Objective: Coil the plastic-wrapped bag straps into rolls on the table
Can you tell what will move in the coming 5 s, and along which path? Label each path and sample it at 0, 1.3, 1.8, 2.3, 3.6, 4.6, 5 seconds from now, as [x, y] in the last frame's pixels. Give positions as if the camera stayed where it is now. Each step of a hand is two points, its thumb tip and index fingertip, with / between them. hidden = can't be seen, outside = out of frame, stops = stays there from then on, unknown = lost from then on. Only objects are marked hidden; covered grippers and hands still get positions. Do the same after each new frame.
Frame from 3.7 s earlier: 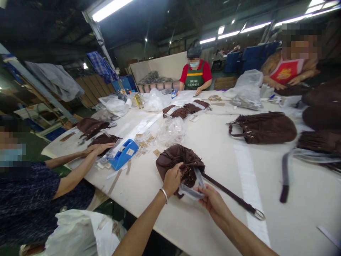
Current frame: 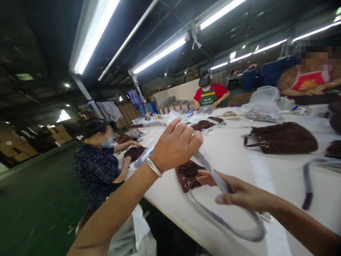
brown fringed bucket bag: [189, 175] [201, 167] [196, 169] stops
plastic-wrapped bag strap: [226, 196] [184, 225] [181, 219] [164, 221] [232, 240] [228, 199] [227, 208]
right hand: [223, 201]/[203, 176] [181, 176]/[175, 177] [182, 172]/[177, 172] [183, 183]/[179, 167] outside/[305, 255] [247, 178]/[243, 164] [236, 196]/[223, 186]

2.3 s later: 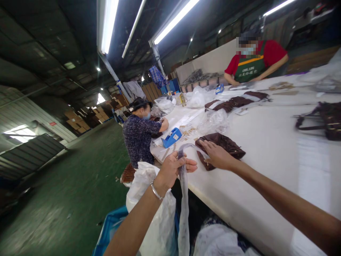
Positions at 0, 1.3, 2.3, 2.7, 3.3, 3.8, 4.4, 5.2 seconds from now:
plastic-wrapped bag strap: [184, 185] [254, 212] [257, 179] [253, 188] [239, 199] [238, 191] [234, 188] [245, 178]
right hand: [204, 159]/[201, 145] outside [293, 162]/[290, 147] [268, 179]/[252, 168] [271, 184]/[246, 165] [265, 179]/[252, 165] [262, 175]/[255, 153] [246, 177]/[240, 168]

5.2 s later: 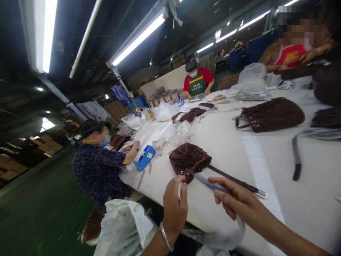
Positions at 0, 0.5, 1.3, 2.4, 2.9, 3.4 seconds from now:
plastic-wrapped bag strap: [216, 191] [209, 197] [207, 191] [195, 198] [186, 210] outside
left hand: [184, 186]/[187, 178] [188, 188]/[194, 175] [190, 202]/[200, 191] [178, 182]/[188, 176] [183, 188]/[192, 190] outside
right hand: [216, 190]/[210, 180] [218, 201]/[208, 189] [215, 194]/[207, 184] [213, 210]/[206, 202] [200, 237]/[193, 239] [177, 230]/[178, 231]

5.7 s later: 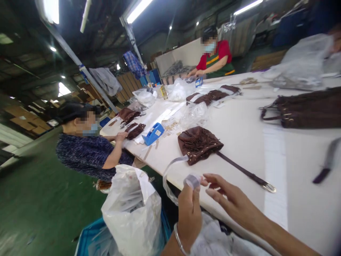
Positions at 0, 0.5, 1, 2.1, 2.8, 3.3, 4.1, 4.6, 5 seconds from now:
plastic-wrapped bag strap: [192, 182] [253, 192] [248, 192] [239, 187] [242, 195] [241, 175] [246, 187] [245, 186] [240, 186]
left hand: [198, 187]/[204, 184] [266, 207]/[275, 210] [261, 191]/[263, 189] [241, 203]/[228, 174] [245, 185]/[234, 167] [238, 182]/[240, 178] [249, 195]/[245, 182] [247, 193]/[241, 180] [246, 198]/[239, 184]
right hand: [210, 192]/[204, 180] [272, 209]/[266, 187] [253, 208]/[256, 190] [239, 189]/[247, 201] [246, 192]/[230, 173] [252, 174]/[246, 168] [255, 187]/[244, 175] [257, 187]/[244, 168] [255, 184]/[242, 169]

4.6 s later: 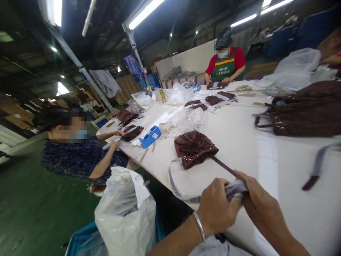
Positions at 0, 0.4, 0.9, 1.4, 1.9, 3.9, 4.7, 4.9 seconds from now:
plastic-wrapped bag strap: [235, 189] [230, 190] [228, 188] [231, 190] [232, 192] [298, 215] [287, 209] [286, 206]
left hand: [236, 196]/[231, 184] [235, 201]/[230, 187] [224, 191]/[226, 179] [225, 185]/[226, 179] [230, 188]/[228, 175] [278, 213]/[280, 187] [253, 203]/[254, 174] [248, 195]/[256, 182]
right hand: [245, 190]/[234, 172] [244, 188]/[233, 173] [242, 192]/[225, 171] [235, 193]/[229, 180] [231, 192]/[225, 177] [311, 229]/[319, 206] [300, 208]/[289, 193] [303, 208]/[296, 194]

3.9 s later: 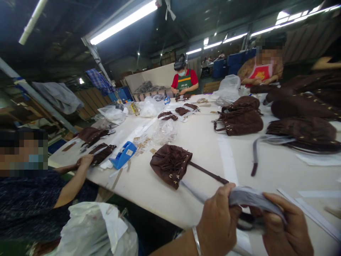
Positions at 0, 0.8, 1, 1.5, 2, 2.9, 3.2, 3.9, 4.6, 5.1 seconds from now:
plastic-wrapped bag strap: [251, 206] [244, 203] [243, 201] [242, 199] [235, 196] [258, 202] [252, 203] [245, 204] [256, 185] [249, 194]
left hand: [239, 210]/[236, 186] [222, 206]/[218, 178] [217, 199]/[221, 185] [226, 200]/[224, 185] [227, 204]/[219, 187] [249, 204]/[246, 190] [238, 198]/[242, 195] [244, 199]/[239, 204] [202, 189]/[204, 181] [191, 190]/[197, 181]
right hand: [262, 215]/[262, 193] [251, 199]/[243, 188] [253, 198]/[247, 187] [250, 201]/[251, 189] [238, 181]/[235, 176] [241, 178]/[239, 184] [241, 180]/[238, 184] unknown

